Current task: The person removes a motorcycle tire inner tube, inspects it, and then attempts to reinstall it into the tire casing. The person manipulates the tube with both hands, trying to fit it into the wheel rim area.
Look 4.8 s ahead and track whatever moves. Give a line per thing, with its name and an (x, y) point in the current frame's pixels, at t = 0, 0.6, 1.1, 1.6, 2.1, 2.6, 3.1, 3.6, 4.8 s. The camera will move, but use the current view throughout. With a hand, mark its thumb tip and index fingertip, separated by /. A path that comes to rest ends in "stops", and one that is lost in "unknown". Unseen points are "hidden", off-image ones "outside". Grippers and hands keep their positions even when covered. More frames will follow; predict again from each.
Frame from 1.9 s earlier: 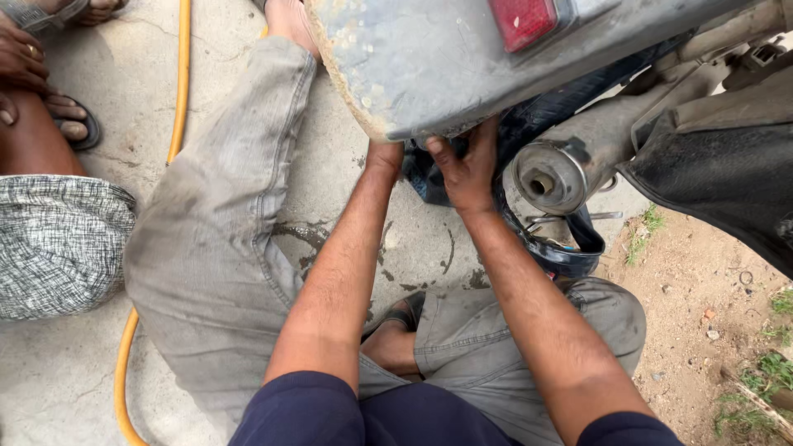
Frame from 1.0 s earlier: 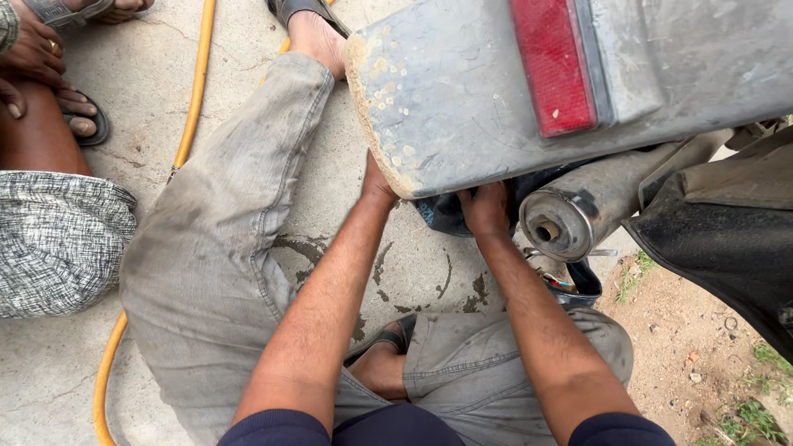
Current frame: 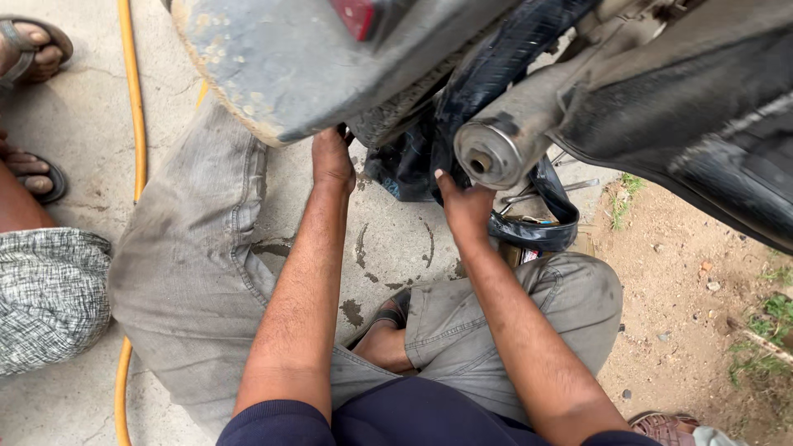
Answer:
black rubber inner tube with valve: (461, 118) (462, 219) (499, 224) (563, 200) (538, 196) stops
flat black rubber tube with blue markings: (403, 167) (403, 167) (403, 167) (403, 167) (399, 150) (413, 135) (399, 208) (357, 195) (346, 220)
left hand: (331, 112)/(341, 107) (473, 192)/(459, 185) (536, 187)/(525, 186) (569, 232)/(534, 238) (482, 153)/(465, 143) (451, 199)/(433, 216) (494, 295)/(456, 268) (390, 278)/(383, 269) (359, 214)/(355, 218)
right hand: (436, 177)/(459, 164) (451, 245)/(456, 212) (548, 303)/(547, 249) (650, 257)/(652, 228) (613, 254)/(629, 218) (419, 287)/(471, 218) (390, 348)/(378, 325) (381, 317)/(368, 268) (472, 221)/(469, 202)

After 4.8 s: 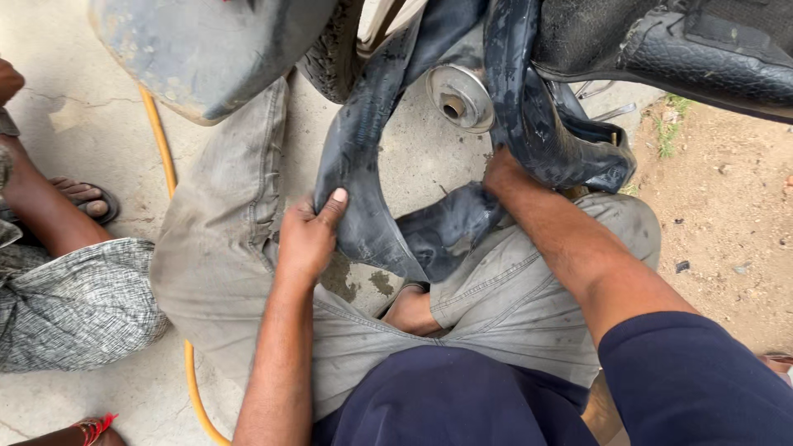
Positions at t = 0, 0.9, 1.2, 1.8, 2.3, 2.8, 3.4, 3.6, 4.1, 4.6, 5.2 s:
flat black rubber tube with blue markings: (365, 211) (348, 209) (346, 220) (350, 233) (382, 248) (419, 198) (481, 145) (441, 179) (325, 204) (315, 186) (352, 170)
left hand: (345, 196)/(347, 202) (311, 176)/(321, 178) (304, 173)/(318, 169) (289, 162)/(304, 127) (348, 265)/(360, 227) (397, 279)/(380, 219) (445, 239)/(366, 154) (370, 232)/(370, 195) (260, 262)/(269, 224) (258, 270)/(267, 226) (308, 279)/(309, 209)
right hand: (491, 191)/(487, 172) (465, 235)/(430, 198) (443, 271)/(412, 235) (401, 273)/(398, 276) (425, 274)/(383, 268) (522, 25)/(490, 5) (702, 28)/(611, 10) (533, 224)/(457, 163) (336, 334)/(318, 272) (395, 235)/(390, 184) (400, 233)/(375, 174)

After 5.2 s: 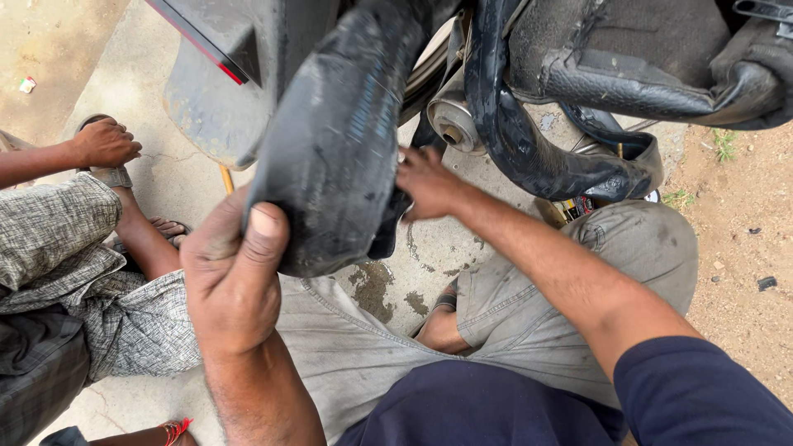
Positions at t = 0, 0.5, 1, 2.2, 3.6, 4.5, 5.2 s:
flat black rubber tube with blue markings: (335, 161) (455, 186) (530, 168) (350, 179) (377, 204) (432, 140) (458, 133)
left hand: (267, 217)/(277, 177) (346, 162)/(318, 145) (378, 123)/(320, 102) (358, 130)/(357, 118) (264, 270)/(252, 243) (342, 128)/(322, 99) (388, 114)/(381, 136)
right hand: (406, 227)/(379, 176) (475, 291)/(440, 295) (599, 269)/(583, 247) (322, 230)/(302, 224) (422, 133)/(400, 102) (450, 115)/(447, 81) (464, 103)/(466, 69)

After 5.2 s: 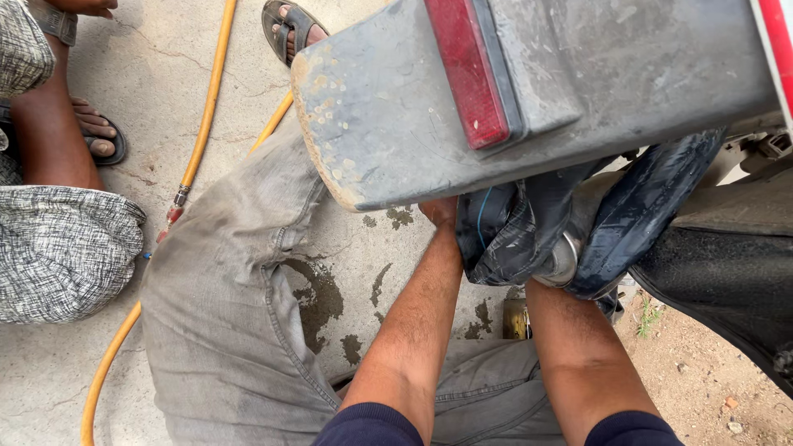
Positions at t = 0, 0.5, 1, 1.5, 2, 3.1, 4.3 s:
flat black rubber tube with blue markings: (508, 229) (495, 223) (473, 237) (505, 264) (654, 246) (608, 154) (557, 148)
left hand: (459, 168)/(431, 178) (484, 179)/(437, 188) (429, 233)/(467, 249) (509, 329)/(429, 242) (579, 371)/(577, 343) (482, 280)/(502, 239) (457, 218)/(476, 190)
right hand: (527, 202)/(551, 175) (518, 202)/(541, 176) (516, 173)/(545, 148) (456, 276)/(502, 241) (760, 210)/(701, 166) (694, 145)/(612, 130) (478, 173)/(485, 167)

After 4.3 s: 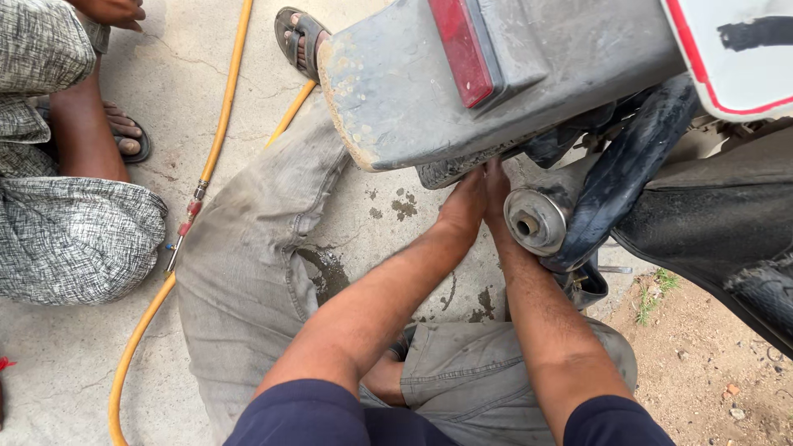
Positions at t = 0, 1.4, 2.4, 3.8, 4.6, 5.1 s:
flat black rubber tube with blue markings: (545, 142) (567, 160) (597, 187) (644, 93) (576, 92) (573, 101)
left hand: (458, 208)/(474, 182) (570, 236)/(561, 214) (455, 211)/(433, 172) (541, 179)/(501, 129) (473, 196)/(487, 169) (471, 151)/(506, 156)
right hand: (475, 168)/(481, 163) (494, 176)/(478, 158) (552, 213)/(537, 185) (733, 84)/(734, 52) (542, 121)/(537, 106) (546, 126)/(523, 109)

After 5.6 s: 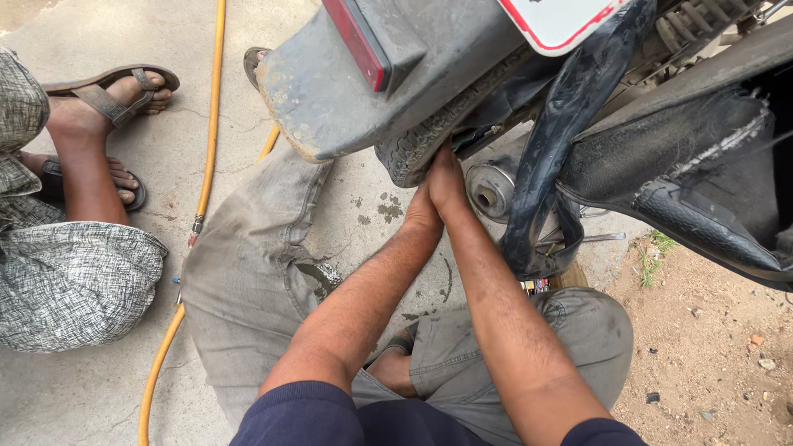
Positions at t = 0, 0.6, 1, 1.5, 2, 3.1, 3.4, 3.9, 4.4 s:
flat black rubber tube with blue markings: (496, 105) (504, 123) (498, 141) (504, 98) (507, 106) (516, 125) (581, 91) (527, 97) (490, 114)
left hand: (422, 191)/(444, 165) (401, 179)/(421, 161) (451, 170)/(448, 149) (393, 191)/(361, 169) (452, 145)/(425, 116) (491, 158)/(475, 142) (530, 168)/(519, 165) (481, 220)/(485, 206) (460, 180)/(458, 150)
right hand: (444, 138)/(435, 132) (447, 159)/(458, 140) (461, 152)/(463, 158) (501, 115)/(491, 114) (555, 89)/(555, 70) (405, 241)/(431, 200) (450, 203)/(482, 170) (596, 33)/(575, 34) (537, 70)/(506, 64)

